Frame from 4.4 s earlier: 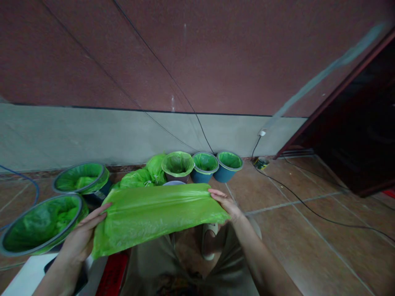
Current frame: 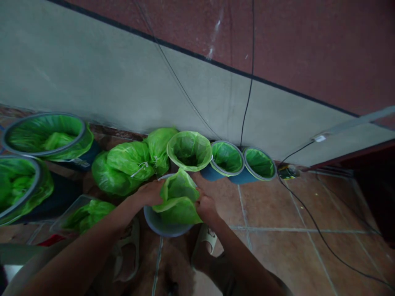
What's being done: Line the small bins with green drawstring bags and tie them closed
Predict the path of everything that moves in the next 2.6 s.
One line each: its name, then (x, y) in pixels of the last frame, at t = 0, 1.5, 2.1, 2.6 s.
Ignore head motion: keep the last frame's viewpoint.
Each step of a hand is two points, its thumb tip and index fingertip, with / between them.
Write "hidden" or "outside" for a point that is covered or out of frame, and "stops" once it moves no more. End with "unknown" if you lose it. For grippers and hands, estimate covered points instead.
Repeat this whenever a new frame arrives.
green drawstring bag: (179, 200) (178, 208) (178, 206) (176, 209)
left hand: (163, 201)/(167, 184) (165, 217)/(169, 212) (170, 178)/(170, 176) (165, 181)/(164, 181)
right hand: (198, 202)/(197, 189) (201, 208)/(204, 197) (198, 190)/(198, 185) (196, 192)/(193, 193)

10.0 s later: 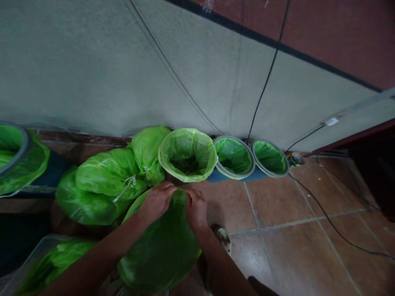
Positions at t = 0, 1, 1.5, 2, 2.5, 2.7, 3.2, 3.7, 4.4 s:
green drawstring bag: (160, 241) (169, 238) (172, 239) (153, 246) (156, 252) (155, 252) (154, 252) (157, 251) (158, 244)
small pale blue bin: (160, 241) (169, 238) (172, 239) (153, 247) (156, 253) (155, 253) (154, 253) (157, 252) (158, 245)
left hand: (171, 193)/(177, 192) (160, 184)/(161, 191) (164, 199)/(168, 185) (146, 185)/(146, 187) (153, 203)/(158, 200) (147, 212)/(152, 212) (156, 191)/(154, 205) (160, 203)/(163, 191) (161, 192)/(160, 202)
right hand: (189, 196)/(183, 193) (192, 192)/(189, 188) (184, 195)/(181, 191) (192, 205)/(193, 199) (173, 202)/(171, 197) (178, 205)/(175, 195) (165, 197)/(162, 197) (179, 204)/(175, 202) (181, 195)/(176, 196)

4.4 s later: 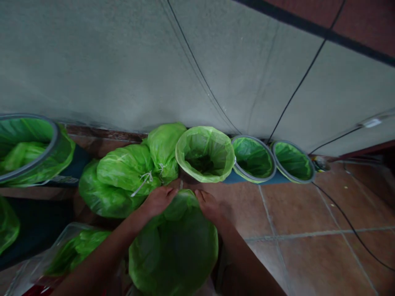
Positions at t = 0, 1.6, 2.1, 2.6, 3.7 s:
left hand: (178, 190)/(175, 200) (172, 204)/(174, 181) (178, 182)/(178, 190) (175, 198)/(178, 179) (170, 198)/(177, 188)
right hand: (197, 195)/(191, 195) (208, 209)/(207, 205) (200, 188)/(197, 189) unknown

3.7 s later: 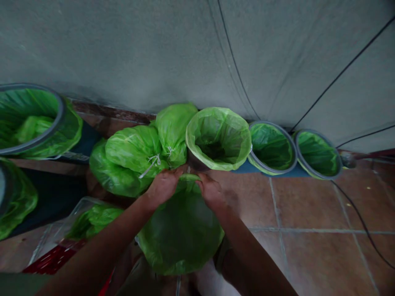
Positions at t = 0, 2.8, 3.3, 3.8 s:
left hand: (177, 182)/(184, 173) (162, 201)/(165, 190) (168, 197)/(165, 178) (166, 182)/(169, 184)

